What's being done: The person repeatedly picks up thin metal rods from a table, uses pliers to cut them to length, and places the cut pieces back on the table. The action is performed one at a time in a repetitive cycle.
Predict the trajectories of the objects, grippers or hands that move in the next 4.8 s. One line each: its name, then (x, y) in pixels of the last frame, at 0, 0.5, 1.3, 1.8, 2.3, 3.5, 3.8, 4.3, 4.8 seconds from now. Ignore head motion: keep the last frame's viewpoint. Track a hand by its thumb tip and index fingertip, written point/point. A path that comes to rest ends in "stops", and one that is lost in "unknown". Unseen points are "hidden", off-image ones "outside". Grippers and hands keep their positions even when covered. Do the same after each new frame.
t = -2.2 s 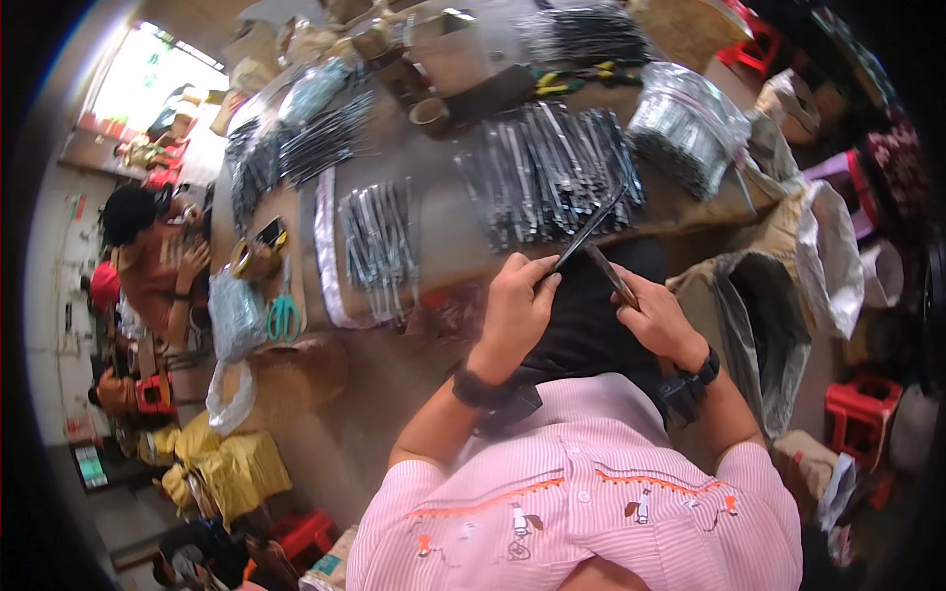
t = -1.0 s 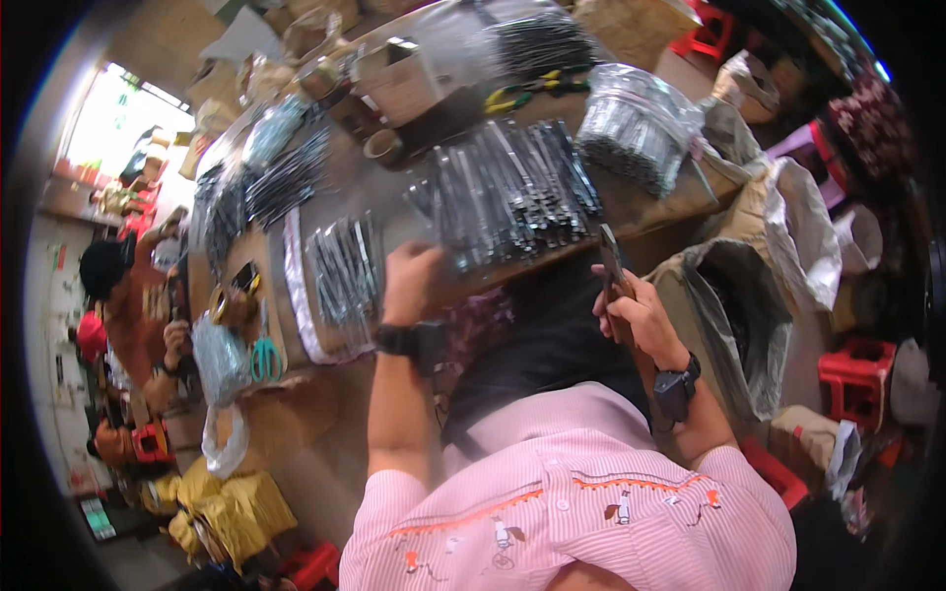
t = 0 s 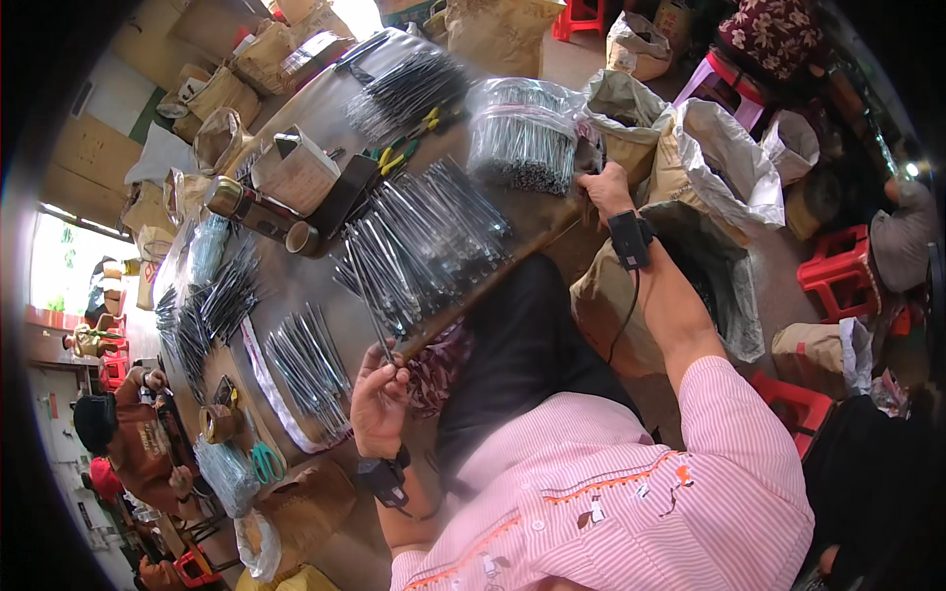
brown-handled pliers: (594, 165) (587, 176) (607, 184) (606, 187) (555, 249) (565, 270) (558, 277) (545, 272) (562, 299)
flat metal rod: (372, 315) (391, 316) (376, 335) (406, 335) (463, 308) (482, 308) (485, 301) (495, 316) (544, 327)
thin metal rod: hidden hidden (587, 176) (588, 174) (532, 259) (528, 292) (525, 294) (523, 294) (514, 286)
left hand: (387, 369)/(384, 341) (402, 366)/(400, 339) (398, 388)/(392, 364) (416, 372)/(417, 354) (486, 337)/(479, 324) (510, 352)/(511, 331) (519, 355)/(519, 334) (508, 329)/(507, 326) (504, 326)/(507, 313)
right hand: (576, 176)/(581, 174) (574, 190)/(578, 184) (591, 182)/(590, 187) (593, 173)/(588, 176) (528, 263)/(529, 251) (537, 272)/(532, 265) (532, 284)/(528, 278) (518, 294)/(521, 282) (567, 283)/(550, 288)

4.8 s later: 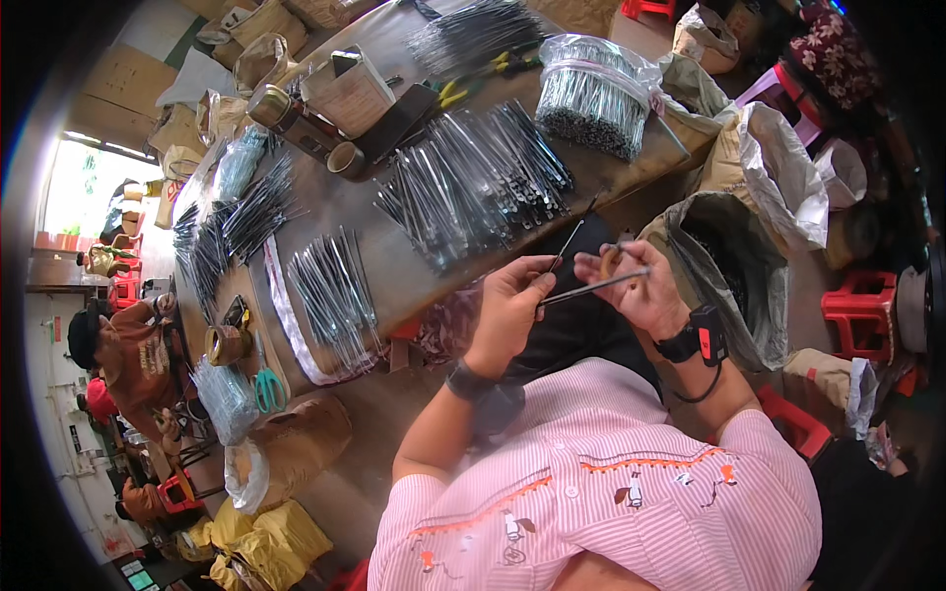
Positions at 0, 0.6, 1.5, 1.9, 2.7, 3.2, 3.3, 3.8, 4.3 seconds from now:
brown-handled pliers: (615, 263) (599, 274) (573, 258) (587, 250) (664, 183) (662, 147) (663, 147) (666, 154) (664, 155)
flat metal rod: (594, 287) (620, 303) hidden hidden hidden hidden hidden hidden hidden
flat metal rod: hidden hidden hidden hidden (389, 232) (418, 227) (419, 229) (415, 247) (436, 252)
left hand: (554, 278)/(558, 265) (552, 274)/(560, 254) (413, 283)/(407, 275) (380, 299)/(373, 300) (397, 285)/(401, 273) (421, 278)/(425, 265) (423, 281)/(426, 267) (419, 297)/(421, 285) (436, 297)/(436, 282)
right hand: (622, 248)/(604, 249) (612, 299)/(591, 263) (583, 284)/(566, 263) (594, 282)/(574, 265) (669, 188)/(651, 176) (635, 143)/(644, 141) (636, 142)/(645, 138) (639, 152)/(646, 153) (639, 155)/(644, 152)

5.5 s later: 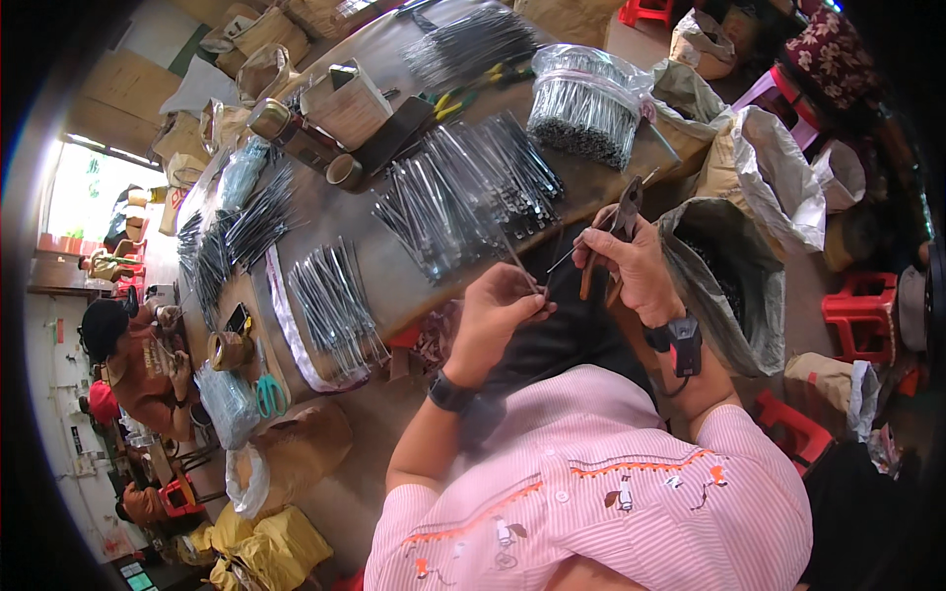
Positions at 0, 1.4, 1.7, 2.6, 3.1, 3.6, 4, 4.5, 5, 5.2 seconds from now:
brown-handled pliers: (621, 228) (600, 244) (596, 252) (587, 281) (591, 274) (586, 265) (591, 267) (590, 261) (655, 185) (647, 164)
flat metal rod: (520, 266) (539, 274) (545, 290) (609, 304) (599, 265) hidden hidden hidden hidden hidden
thin metal rod: (594, 230) (570, 256) (562, 251) (574, 238) (561, 247) hidden hidden hidden hidden hidden
left hand: (539, 297)/(531, 282) (547, 287)/(547, 285) (543, 284)/(541, 282) (540, 283)/(550, 265) (537, 285)/(531, 261) (377, 308)/(380, 307) (371, 308)/(352, 301) (421, 265)/(413, 257) (399, 304)/(402, 295) (409, 298)/(413, 287)
right hand: (592, 232)/(593, 227) (570, 256)/(570, 244) (571, 253)/(565, 253) (608, 307)/(589, 277) (603, 296)/(595, 278) (592, 294)/(576, 275) (592, 301)/(576, 283) (591, 298)/(577, 285) (644, 193)/(637, 183) (622, 174)/(626, 172)

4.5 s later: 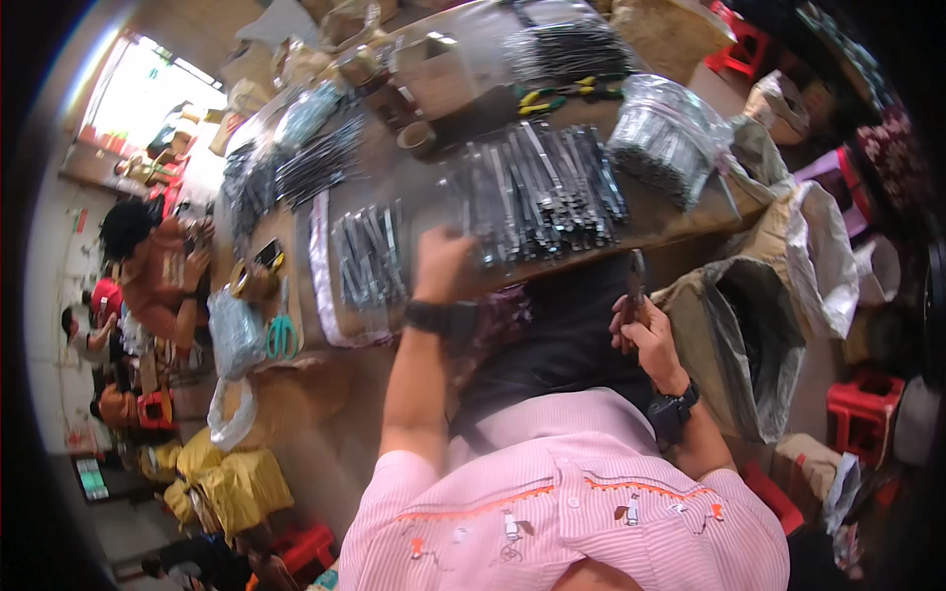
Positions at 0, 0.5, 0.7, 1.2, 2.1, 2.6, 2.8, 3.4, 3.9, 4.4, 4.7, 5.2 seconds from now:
brown-handled pliers: (636, 290) (712, 234) (709, 212) (730, 227) (724, 231) (697, 246) (667, 258) (635, 282) (625, 279) (642, 288) (627, 292) (634, 294)
flat metal rod: hidden (448, 241) (465, 237) (455, 251) (459, 252) (540, 254) (563, 260) (540, 263) (538, 269) (591, 278) (598, 300) (593, 304)
thin metal rod: hidden hidden hidden hidden (708, 211) (678, 261) (653, 224) (622, 275) (599, 280) (613, 309) (612, 306) (587, 272)
left hand: (471, 249)/(465, 240) (442, 282)/(447, 273) (455, 278)/(460, 268) (450, 292)/(452, 284) (458, 304)/(459, 295) (527, 310)/(533, 298) (550, 321)/(555, 308) (568, 321)/(562, 310) (562, 321)/(558, 309) (586, 353)/(593, 335) (581, 312)/(589, 329) (563, 300)/(562, 287)
right hand: (628, 325)/(618, 308) (700, 239)/(696, 228) (683, 215)/(687, 214) (708, 222)/(714, 221) (715, 213)/(709, 213) (690, 226)/(688, 227) (648, 256)/(650, 249) (598, 290)/(606, 284) (600, 284)/(606, 268) (618, 297)/(621, 284) (605, 299)/(610, 288) (639, 276)/(618, 279)

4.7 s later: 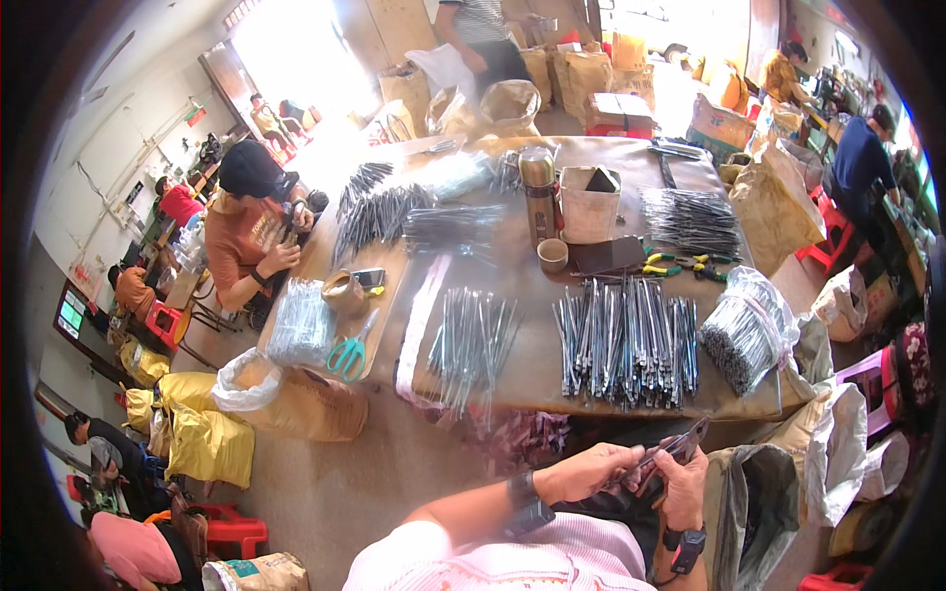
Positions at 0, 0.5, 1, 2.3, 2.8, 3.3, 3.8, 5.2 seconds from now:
brown-handled pliers: (677, 451) (680, 454) (664, 465) (653, 456) (657, 455) (668, 444) (671, 453) (710, 443)
flat metal rod: (655, 451) (649, 452) (662, 485) (668, 472) (657, 441) hidden hidden hidden
thin metal rod: (662, 458) (654, 426) (670, 431) (661, 425) (653, 425) hidden hidden hidden
left hand: (639, 456)/(638, 471) (629, 441)/(629, 431) (631, 447)/(636, 438) (626, 442)/(634, 434) (625, 444)/(624, 428) (539, 394)/(543, 403) (502, 376)/(504, 374) (547, 379)/(550, 369)
right hand: (658, 451)/(665, 443) (689, 441)/(672, 439) (646, 502)/(640, 463) (659, 480)/(659, 464) (659, 477)/(661, 464) (663, 465)/(661, 451) (661, 476)/(659, 463) (701, 455)/(695, 447)

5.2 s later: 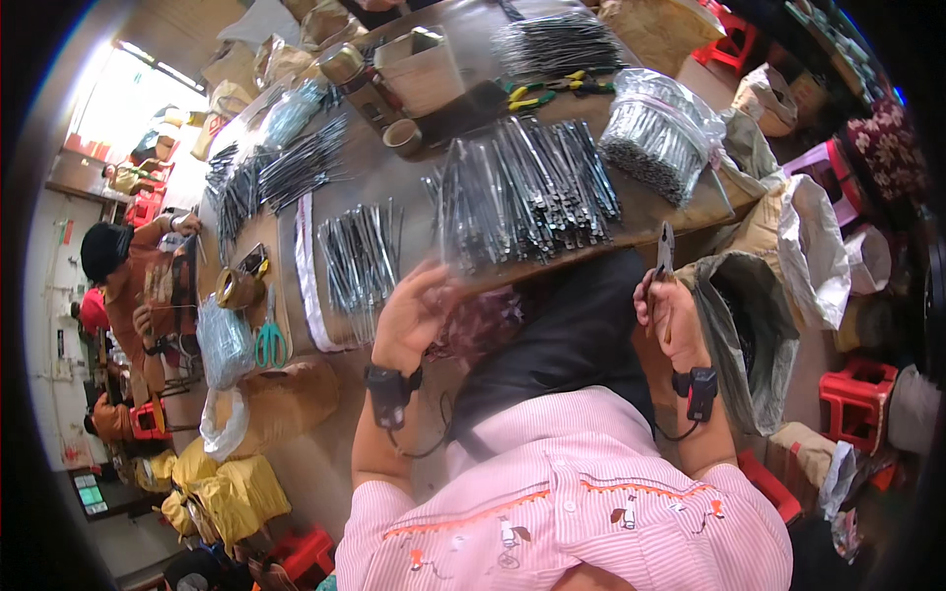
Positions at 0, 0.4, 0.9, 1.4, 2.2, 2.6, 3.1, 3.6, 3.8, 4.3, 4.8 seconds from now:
brown-handled pliers: (662, 269) (705, 235) (713, 226) (714, 217) (650, 267) (627, 274) (619, 269) (617, 263) (614, 267) (642, 283) (621, 310)
flat metal rod: (442, 244) (440, 259) (440, 255) (467, 267) (540, 270) (533, 275) (557, 279) (572, 268) (559, 277) (596, 305) (628, 359)
thin metal rod: hidden hidden (697, 195) (706, 203) (626, 268) (617, 271) (597, 274) (589, 289) (592, 285) (590, 267) (607, 268)
left hand: (439, 269)/(441, 256) (445, 301)/(444, 291) (451, 304)/(448, 294) (483, 317)/(476, 302) (563, 315)/(557, 300) (558, 315)/(553, 304) (563, 340)/(570, 322) (561, 306)/(575, 312) (550, 291)/(567, 315) (569, 307)/(569, 297) (568, 312)/(577, 295)
right hand: (656, 285)/(647, 278) (692, 232)/(688, 223) (691, 217)/(695, 214) (708, 192)/(703, 193) (611, 274)/(618, 265) (584, 290)/(592, 281) (595, 281)/(592, 263) (588, 284)/(591, 271) (584, 289)/(587, 277) (649, 260)/(618, 273) (621, 349)/(604, 287)

